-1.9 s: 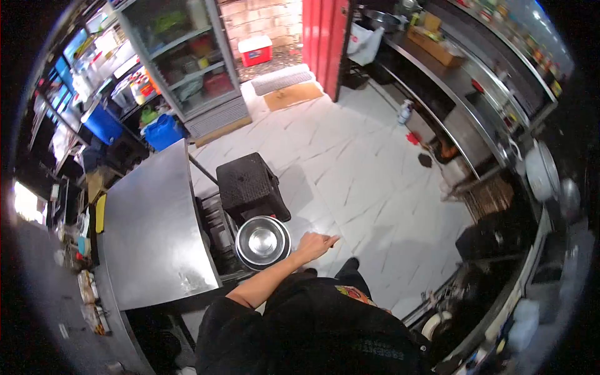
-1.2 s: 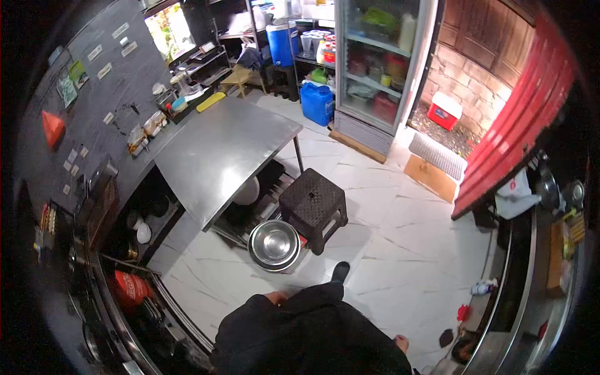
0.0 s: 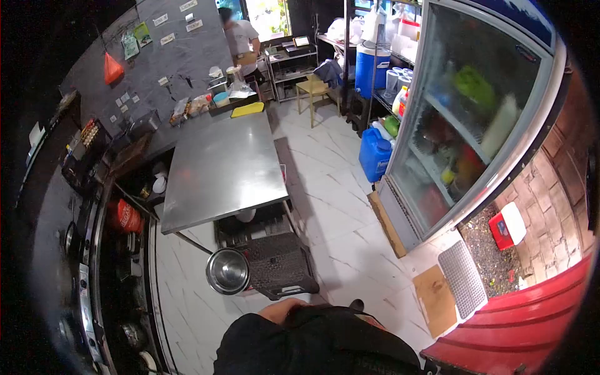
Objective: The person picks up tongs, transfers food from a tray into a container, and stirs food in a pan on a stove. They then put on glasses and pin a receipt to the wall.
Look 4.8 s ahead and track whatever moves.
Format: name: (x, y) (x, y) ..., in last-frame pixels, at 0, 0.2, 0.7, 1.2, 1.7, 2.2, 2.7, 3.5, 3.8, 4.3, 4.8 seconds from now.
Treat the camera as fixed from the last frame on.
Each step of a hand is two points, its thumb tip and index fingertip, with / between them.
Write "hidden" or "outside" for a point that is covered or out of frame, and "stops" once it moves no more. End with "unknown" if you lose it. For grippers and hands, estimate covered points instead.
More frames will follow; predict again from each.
left hand: (312, 303)/(306, 305) (321, 294)/(315, 299) (324, 254)/(326, 266) (321, 166)/(314, 162) (285, 121)/(280, 117) (283, 118)/(279, 113) (294, 147)/(288, 150) (313, 144)/(314, 146) (314, 141)/(314, 142) stops
right hand: (389, 327)/(389, 329) (404, 315)/(404, 318) (411, 269)/(413, 272) (397, 219)/(399, 222) (379, 150)/(378, 153) (360, 127)/(359, 130) (334, 113)/(334, 116) (320, 103)/(320, 106) stops

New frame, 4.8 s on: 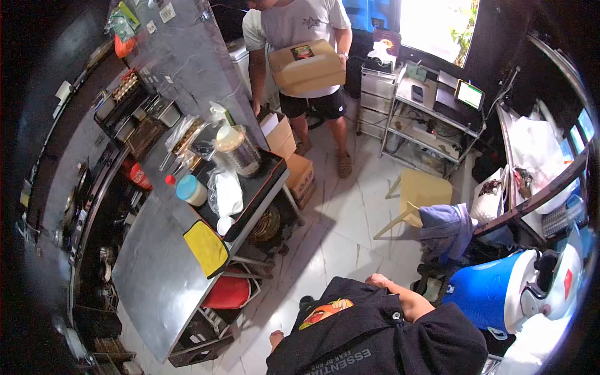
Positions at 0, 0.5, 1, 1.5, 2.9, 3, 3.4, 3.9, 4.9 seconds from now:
dark brown and red pot holder: hidden hidden hidden hidden (79, 255) (79, 255) (79, 255) (79, 255) (70, 240)
long metal spatula: hidden hidden hidden hidden hidden hidden hidden (54, 229) (66, 193)
left hand: (282, 330)/(284, 331) (274, 344)/(272, 342) outside outside (135, 371)/(136, 371) (139, 365)/(140, 365) (124, 343)/(124, 342) (76, 269)/(74, 266) (66, 242)/(68, 240)
right hand: (365, 282)/(364, 282) (361, 290)/(361, 289) (280, 322)/(282, 319) outside (127, 339)/(127, 334) (117, 326)/(115, 318) (75, 280)/(72, 274) (56, 231)/(53, 227) (67, 192)/(69, 191)

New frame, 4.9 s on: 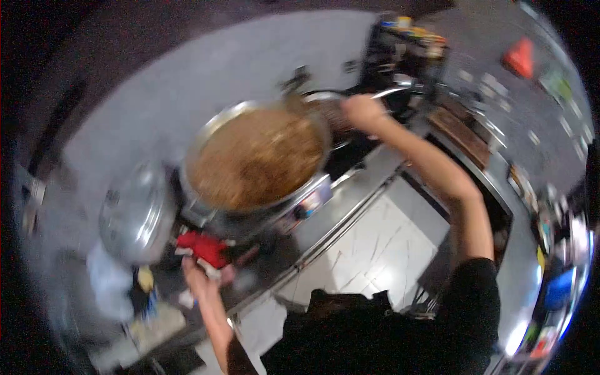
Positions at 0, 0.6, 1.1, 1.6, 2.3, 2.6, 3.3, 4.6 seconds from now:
dark brown and red pot holder: (205, 251) (212, 223) (205, 221) stops
long metal spatula: (317, 106) (295, 141) (267, 189) (284, 137) (286, 148) (269, 179) (278, 114) (270, 164)
left hand: (186, 254)/(189, 247) (197, 214)/(201, 206) (192, 208)/(196, 204) (197, 205)/(200, 205) (197, 207)/(199, 203) (195, 209)/(198, 205) (190, 213)/(197, 210) (193, 208)/(199, 205)
right hand: (347, 111)/(350, 112) (312, 151)/(315, 151) (337, 194)/(317, 174) (355, 130)/(363, 130) (313, 157)/(322, 150) (329, 192)/(314, 172) (296, 108)/(301, 100) (356, 133)/(353, 122)

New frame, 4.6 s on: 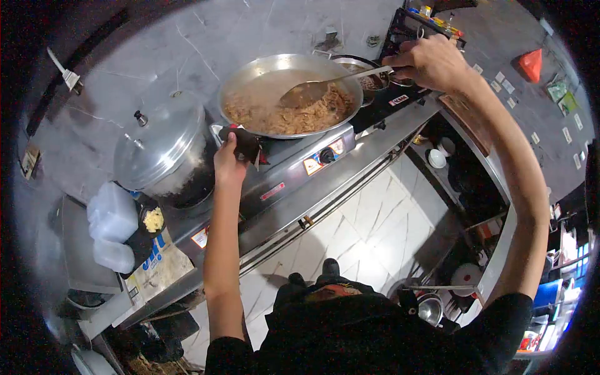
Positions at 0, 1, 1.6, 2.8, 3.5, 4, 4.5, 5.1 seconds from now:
long metal spatula: (337, 81) (320, 98) (338, 77) (312, 73) (294, 66) (284, 89) (342, 64) (348, 103)
right hand: (408, 69)/(405, 62) (335, 94)/(339, 94) (383, 58)/(369, 53) (350, 68)/(355, 64) (333, 60)/(333, 59) (308, 92)/(312, 91) (381, 73)/(387, 73) (379, 118)/(380, 117)

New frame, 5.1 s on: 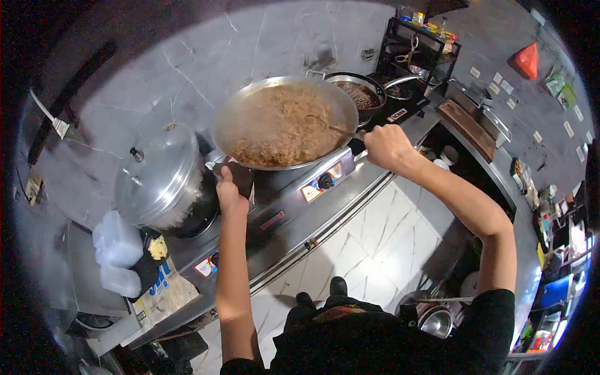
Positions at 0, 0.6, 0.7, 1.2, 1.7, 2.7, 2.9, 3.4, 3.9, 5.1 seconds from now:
dark brown and red pot holder: (239, 178) (240, 180) (240, 179) (242, 178) (244, 176) (239, 178) (238, 177) (242, 178) (257, 233) (295, 225)
long metal spatula: (341, 130) (348, 111) (330, 111) (312, 120) (335, 143) (337, 105) (335, 102) (336, 139) (330, 148) hidden
left hand: (226, 164)/(232, 159) (225, 165)/(232, 161) (226, 165)/(231, 161) (227, 164)/(233, 161) (226, 163)/(230, 160) (226, 165)/(230, 160) (225, 164)/(232, 160) (223, 165)/(232, 164) (237, 230)/(246, 224) (311, 347)/(306, 343)
right hand: (373, 145)/(375, 143) (347, 106)/(360, 108) (331, 107)/(343, 107) (353, 136)/(353, 133) (350, 140)/(353, 141) (354, 100)/(358, 100) (349, 79)/(353, 77) (369, 121)/(372, 119) (364, 157)/(343, 140) outside

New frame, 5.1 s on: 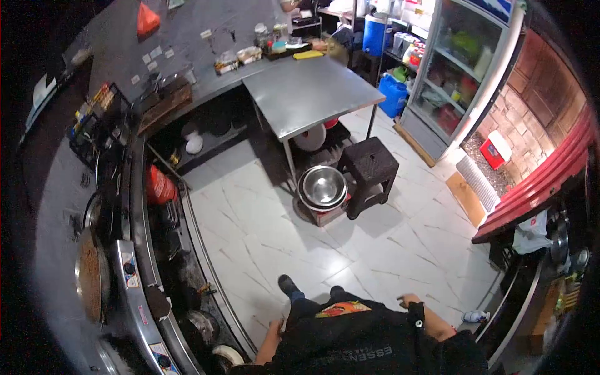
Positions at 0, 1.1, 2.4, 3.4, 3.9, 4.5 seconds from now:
left hand: (289, 321)/(287, 324) (235, 262)/(238, 264) (194, 120)/(195, 123) (94, 99)/(93, 101) (86, 96)/(84, 97) (182, 41)/(183, 36)
right hand: (398, 303)/(395, 297) (308, 218)/(305, 215) (220, 112)/(223, 112) (187, 91)/(184, 90) (187, 84)/(185, 82) (193, 34)/(193, 26)

